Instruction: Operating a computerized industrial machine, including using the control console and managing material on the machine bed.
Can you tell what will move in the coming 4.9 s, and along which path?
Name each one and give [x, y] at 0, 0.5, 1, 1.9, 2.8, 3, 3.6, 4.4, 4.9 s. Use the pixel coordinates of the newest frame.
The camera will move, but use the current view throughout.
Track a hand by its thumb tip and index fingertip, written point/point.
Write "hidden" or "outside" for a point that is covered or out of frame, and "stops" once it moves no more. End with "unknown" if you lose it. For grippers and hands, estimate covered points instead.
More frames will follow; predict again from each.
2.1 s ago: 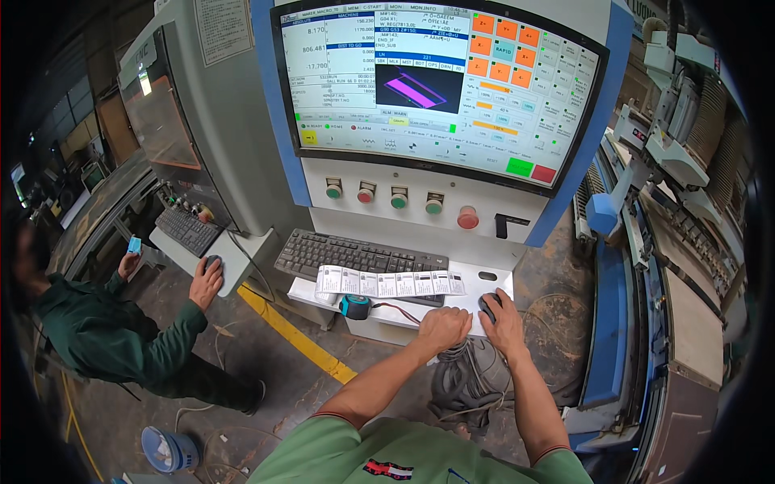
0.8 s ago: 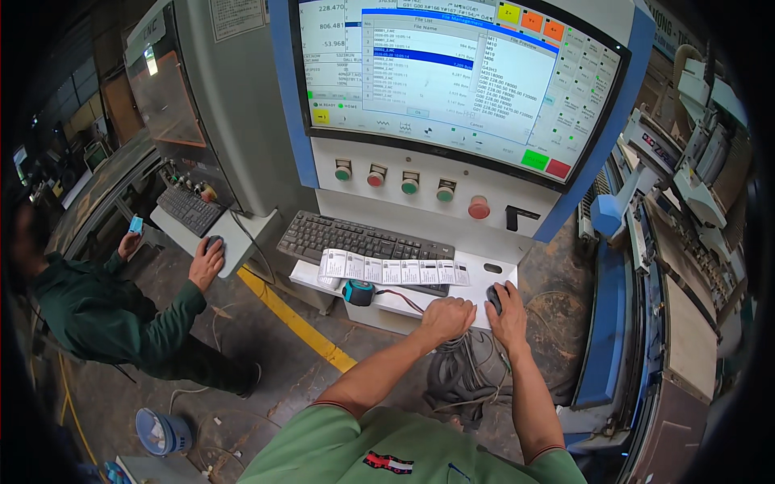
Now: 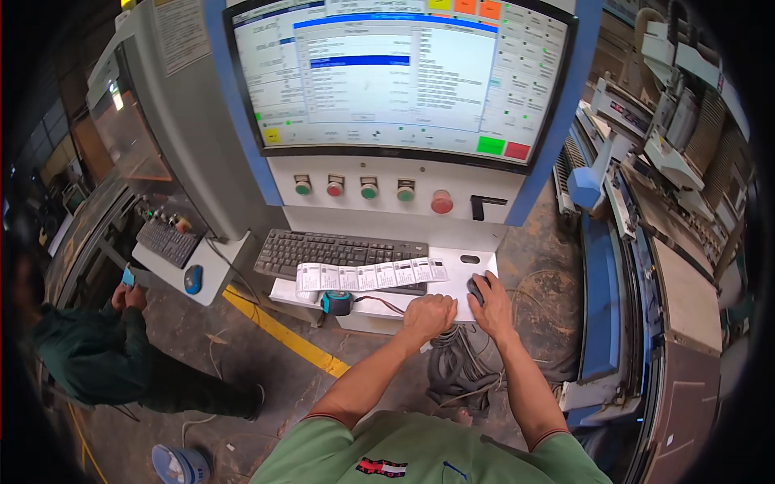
left hand: [456, 303]/[445, 309] [455, 303]/[444, 309] [445, 302]/[433, 309] [439, 297]/[426, 306] [439, 297]/[427, 306] [438, 297]/[425, 305] [433, 295]/[421, 301] [439, 302]/[431, 306] [440, 300]/[425, 303]
right hand: [472, 298]/[478, 277] [475, 296]/[483, 274] [467, 295]/[475, 275] [462, 292]/[474, 272] [465, 293]/[478, 272] [463, 292]/[475, 271] [459, 290]/[474, 272] [435, 277]/[452, 257] [463, 345]/[486, 329]

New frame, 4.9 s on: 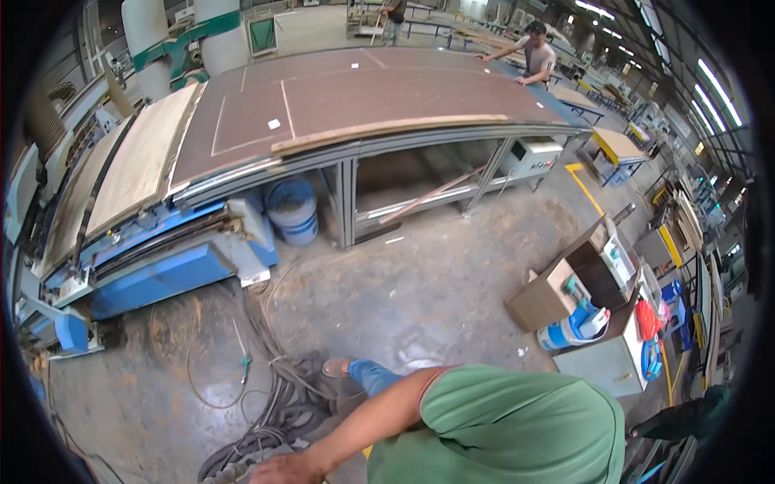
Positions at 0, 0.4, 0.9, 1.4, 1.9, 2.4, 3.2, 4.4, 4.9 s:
right hand: outside [333, 424]/[316, 417] [433, 325]/[435, 322] [407, 337]/[405, 335] [421, 333]/[420, 334] [406, 339]/[407, 336] outside outside outside

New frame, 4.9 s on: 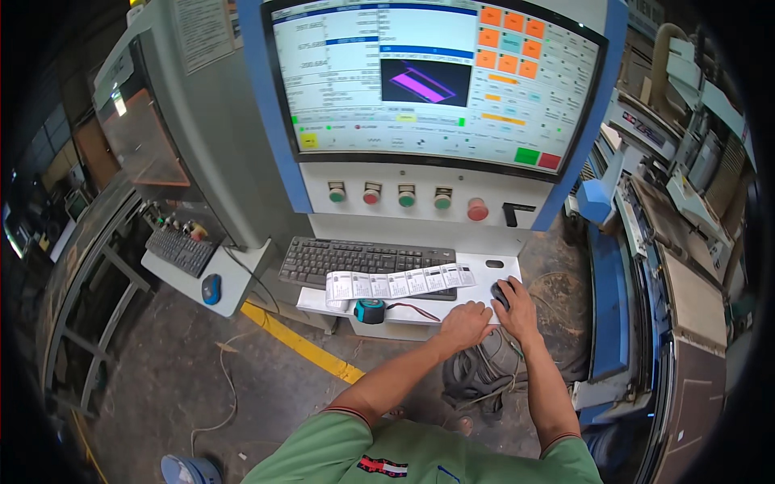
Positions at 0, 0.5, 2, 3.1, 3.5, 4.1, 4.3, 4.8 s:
left hand: [492, 328]/[484, 318] [275, 294]/[276, 297] [295, 273]/[306, 289] stops

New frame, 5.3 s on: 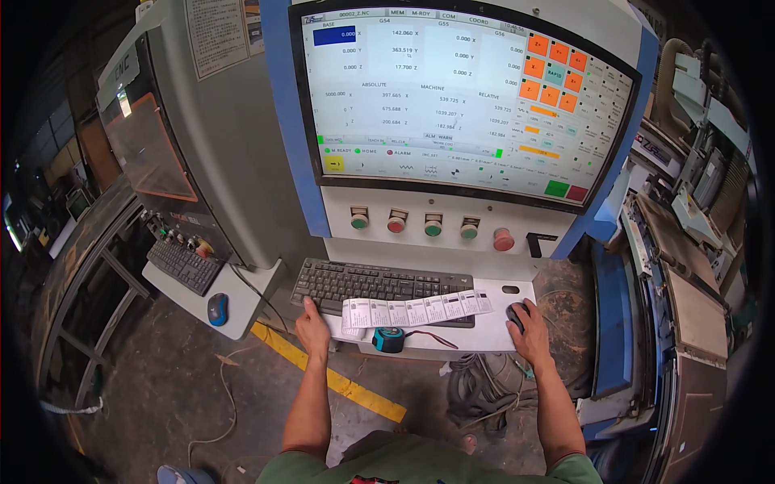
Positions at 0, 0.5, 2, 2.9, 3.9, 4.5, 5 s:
strip of white printed labels: [415, 310] [415, 310] [415, 310] [406, 332] [431, 401] [418, 415] [426, 395]
left hand: [308, 297]/[316, 316] [307, 298]/[317, 315] [347, 335]/[359, 292] [383, 354]/[378, 294] [436, 392]/[445, 368] [420, 383]/[428, 369] [418, 381]/[421, 353]
right hand: [511, 326]/[516, 307] [512, 327]/[517, 309] [512, 324]/[519, 302] [450, 355]/[460, 294] [462, 395]/[443, 378] [440, 401]/[429, 379] [441, 393]/[436, 369]

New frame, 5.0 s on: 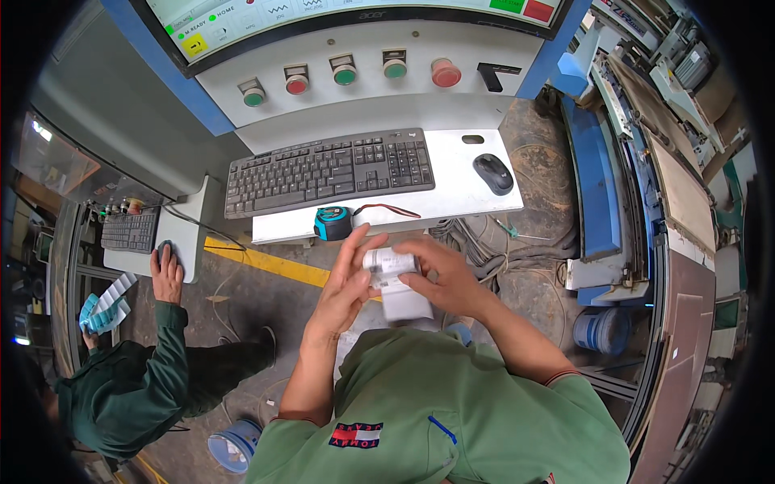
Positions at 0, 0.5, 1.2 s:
strip of white printed labels: [397, 281] [394, 263] [385, 279]
left hand: [374, 271]/[373, 234] [397, 276]/[376, 237] [380, 299]/[377, 266]
right hand: [409, 279]/[396, 250] [407, 276]/[399, 238] [392, 287]/[378, 254]

